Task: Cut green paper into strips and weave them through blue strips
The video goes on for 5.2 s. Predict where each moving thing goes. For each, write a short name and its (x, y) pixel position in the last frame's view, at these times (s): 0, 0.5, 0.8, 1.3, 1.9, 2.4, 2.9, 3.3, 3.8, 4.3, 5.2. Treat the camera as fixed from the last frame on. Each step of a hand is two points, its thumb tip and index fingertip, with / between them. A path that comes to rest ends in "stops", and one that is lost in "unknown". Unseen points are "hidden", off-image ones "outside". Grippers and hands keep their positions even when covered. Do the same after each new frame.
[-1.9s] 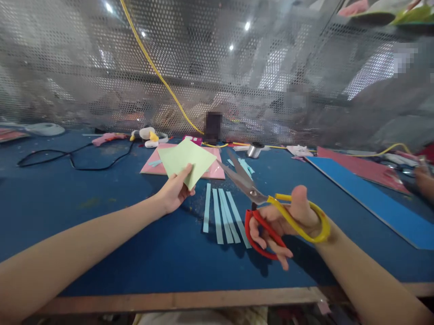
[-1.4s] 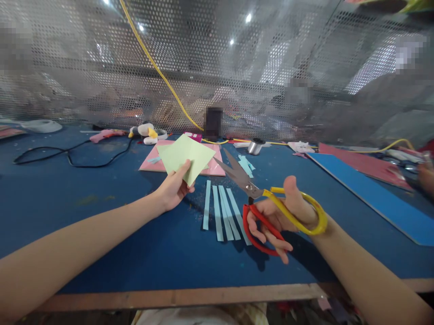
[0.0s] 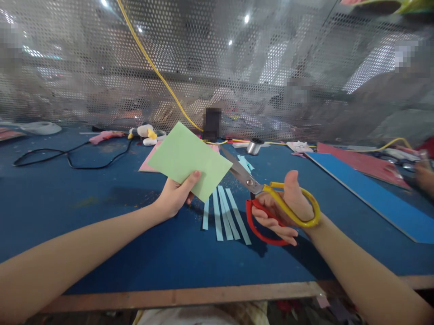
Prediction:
scissors with red and yellow handles: (262, 192) (262, 195) (263, 195) (262, 194) (261, 196) (264, 195) (264, 200) (264, 199) (266, 202) (265, 199) (264, 204)
light green paper sheet: (189, 162) (191, 165) (193, 168) (193, 167) (201, 177) (205, 171) (207, 186) (210, 184) (211, 192) (213, 189) (224, 210)
left hand: (201, 172)/(198, 177) (204, 176)/(201, 186) (207, 180)/(203, 190) (206, 178)/(204, 186) (214, 189)/(210, 205) (204, 183)/(207, 200) (204, 182)/(203, 204) (205, 181)/(204, 204) (206, 187)/(207, 209) (210, 188)/(208, 214) (218, 203)/(211, 224)
right hand: (287, 171)/(266, 216) (293, 174)/(267, 229) (294, 173)/(267, 226) (286, 172)/(269, 217) (291, 175)/(267, 227) (287, 173)/(270, 220) (289, 175)/(269, 234) (287, 176)/(266, 223) (289, 180)/(266, 236) (289, 179)/(264, 226) (288, 181)/(260, 235)

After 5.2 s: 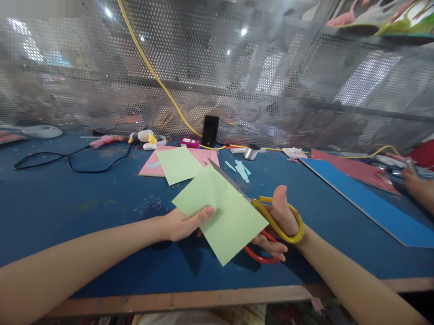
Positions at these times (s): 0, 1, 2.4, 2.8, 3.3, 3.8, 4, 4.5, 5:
scissors with red and yellow handles: (258, 207) (267, 178) (269, 183) (269, 183) (268, 183) (271, 187) stops
light green paper sheet: (220, 212) (181, 170) (181, 163) (180, 165) (179, 164) (208, 166) (213, 183) (219, 182) (230, 196)
left hand: (215, 206)/(209, 226) (180, 168)/(173, 146) (188, 177)/(185, 171) (187, 186)/(185, 181) (182, 165)/(182, 168) (181, 154)/(185, 156) (197, 172)/(196, 175) (206, 182)/(204, 180) (217, 200)/(219, 199)
right hand: (279, 185)/(254, 236) (261, 170)/(259, 186) (267, 186)/(278, 191) (267, 186)/(278, 192) (266, 186)/(277, 193) (240, 177)/(231, 175) (227, 186)/(225, 189) (247, 187)/(239, 171) (246, 184)/(244, 181)

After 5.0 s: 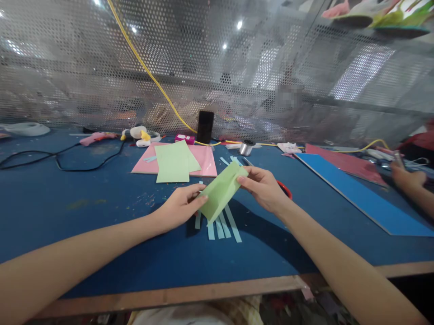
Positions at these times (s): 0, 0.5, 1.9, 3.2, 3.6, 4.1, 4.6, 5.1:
light green paper sheet: (222, 191) (220, 204) (217, 202) (221, 209) (221, 209) stops
left hand: (209, 196)/(211, 195) (229, 228)/(225, 214) (222, 213)/(222, 209) (223, 220)/(224, 222) (222, 220)/(225, 218) (222, 219)/(225, 225) (219, 212)/(227, 229) (218, 210)/(229, 226)
right hand: (237, 179)/(236, 176) (229, 184)/(231, 176) (224, 190)/(222, 190) (232, 182)/(228, 187) stops

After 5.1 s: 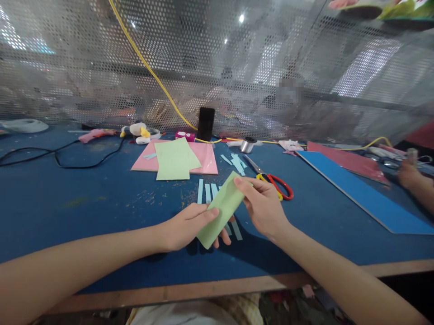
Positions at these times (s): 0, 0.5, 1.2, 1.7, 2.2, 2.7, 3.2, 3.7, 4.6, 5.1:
light green paper sheet: (220, 209) (219, 206) (218, 202) (216, 203) (217, 220) (216, 220) (214, 217) (214, 208) (212, 194) (208, 189)
left hand: (220, 208)/(232, 224) (220, 204)/(228, 220) (220, 200)/(228, 213) (215, 197)/(221, 209) (211, 192)/(205, 200) (212, 193)/(206, 198) (208, 190)/(205, 195) (206, 184)/(204, 190) (207, 185)/(202, 194) (203, 182)/(198, 191)
right hand: (236, 179)/(231, 185) (233, 179)/(234, 197) (224, 188)/(230, 207) (221, 194)/(234, 212) (219, 206)/(232, 220) (218, 210)/(236, 220) (213, 206)/(228, 219) (213, 202)/(227, 217) (213, 199)/(229, 215) (213, 201)/(226, 211)

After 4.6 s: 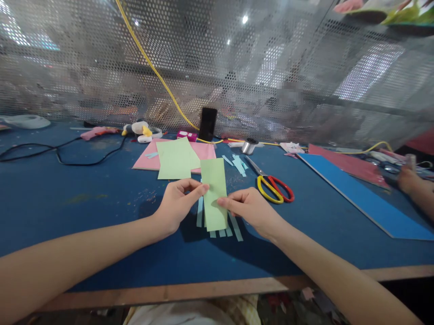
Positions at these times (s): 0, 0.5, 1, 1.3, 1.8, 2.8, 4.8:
light green paper sheet: (214, 194) (210, 189) (206, 184) (205, 183) (216, 193) (216, 203) (218, 199)
left hand: (210, 185)/(205, 194) (206, 181)/(201, 191) (201, 177)/(195, 187) (198, 176)/(192, 187) (214, 194)/(207, 202) (220, 208)/(213, 225) unknown
right hand: (216, 199)/(231, 216) (215, 201)/(228, 212) (215, 202)/(226, 211) (230, 181)/(237, 209) (218, 198)/(234, 217) (224, 188)/(239, 210) (228, 190)/(225, 194)

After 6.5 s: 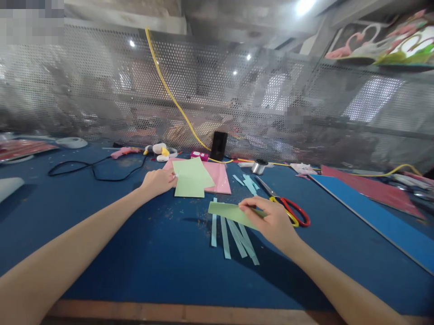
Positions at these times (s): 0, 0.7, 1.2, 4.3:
light green paper sheet: (236, 215) (247, 207) (236, 228) (242, 220)
left hand: (177, 178)/(173, 177) (181, 173)/(181, 169) (224, 217)/(227, 221) (239, 216)/(245, 196)
right hand: (243, 206)/(241, 210) (247, 196)/(246, 199) (237, 217)/(234, 222) (250, 212)/(249, 215)

